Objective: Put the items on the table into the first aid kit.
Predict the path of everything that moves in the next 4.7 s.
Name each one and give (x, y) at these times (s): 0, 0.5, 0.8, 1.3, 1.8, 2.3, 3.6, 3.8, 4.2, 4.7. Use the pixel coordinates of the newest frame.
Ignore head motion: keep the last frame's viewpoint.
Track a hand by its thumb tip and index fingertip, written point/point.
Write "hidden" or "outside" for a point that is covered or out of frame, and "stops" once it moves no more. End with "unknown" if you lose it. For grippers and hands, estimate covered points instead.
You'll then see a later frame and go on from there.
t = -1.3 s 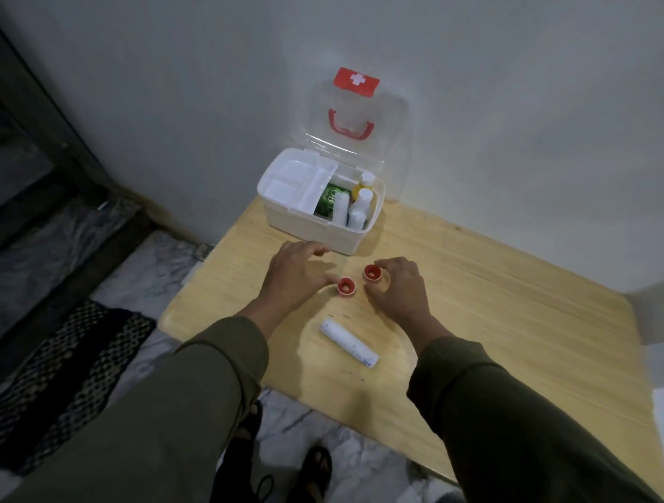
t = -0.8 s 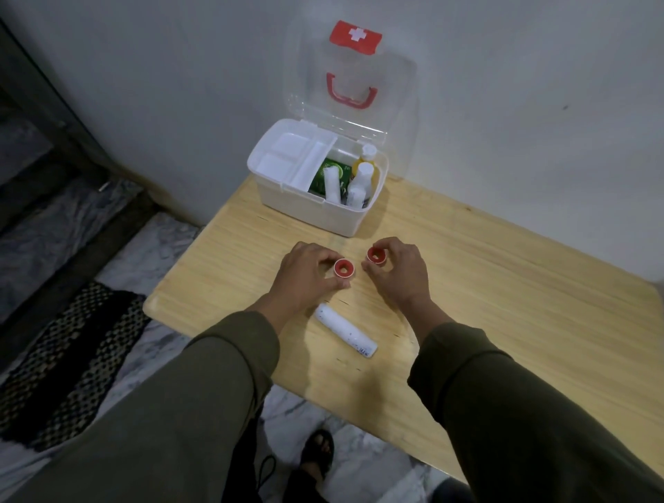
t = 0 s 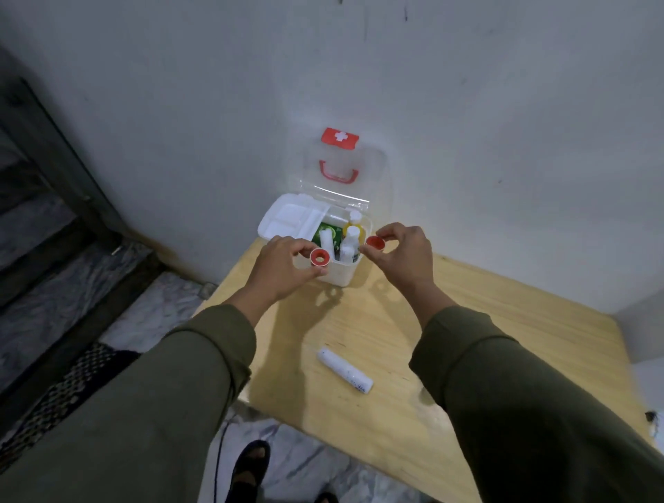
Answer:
red and white tape roll: (320, 257) (285, 195) (291, 199) stops
red and white tape roll: (375, 244) (316, 197) (304, 200) (299, 206) (298, 206) (295, 212) stops
long white bandage roll: (345, 370) (345, 370) (345, 370) (345, 370) (345, 370) (345, 370) (345, 370) (345, 370) (358, 370) (361, 350)
left hand: (328, 269)/(319, 251) (290, 205)/(288, 189) (294, 209)/(296, 194) (291, 210)/(297, 194) (288, 207)/(294, 191) (286, 202)/(291, 195) (362, 335)/(352, 325) (367, 355)/(353, 342) (376, 362)/(364, 363) (364, 356)/(370, 350)
right hand: (359, 247)/(374, 238) (301, 201)/(319, 194) (290, 205)/(308, 196) (286, 213)/(304, 200) (284, 212)/(302, 200) (283, 217)/(302, 201) (404, 346)/(423, 330) (412, 372)/(434, 356) (422, 379)/(436, 365) (428, 379)/(438, 357)

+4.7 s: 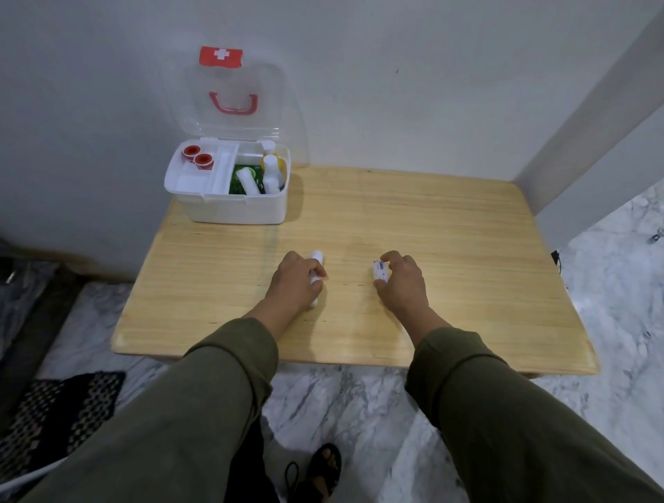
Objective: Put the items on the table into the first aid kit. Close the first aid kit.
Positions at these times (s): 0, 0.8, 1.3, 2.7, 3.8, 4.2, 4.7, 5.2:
long white bandage roll: (315, 277) (245, 177) (221, 159) (216, 165) stops
short white bandage roll: (380, 271) (324, 191) (279, 149) (198, 182) stops
clear first aid kit lid with red handle and latch: (232, 100) (232, 100) (232, 100) (232, 100) (222, 101) (216, 138) (229, 168) (231, 164)
left hand: (318, 278)/(322, 272) (244, 193)/(254, 185) (218, 164)/(226, 158) (160, 126)/(165, 122) (143, 55)/(168, 61) (136, 102)/(159, 104) (164, 152)/(176, 154) (200, 175)/(180, 141)
right hand: (380, 278)/(384, 258) (325, 199)/(328, 177) (275, 155)/(283, 134) (206, 108)/(216, 89) (210, 88)/(230, 61) (215, 156)/(228, 121) (227, 215)/(230, 177) (228, 192)/(232, 150)

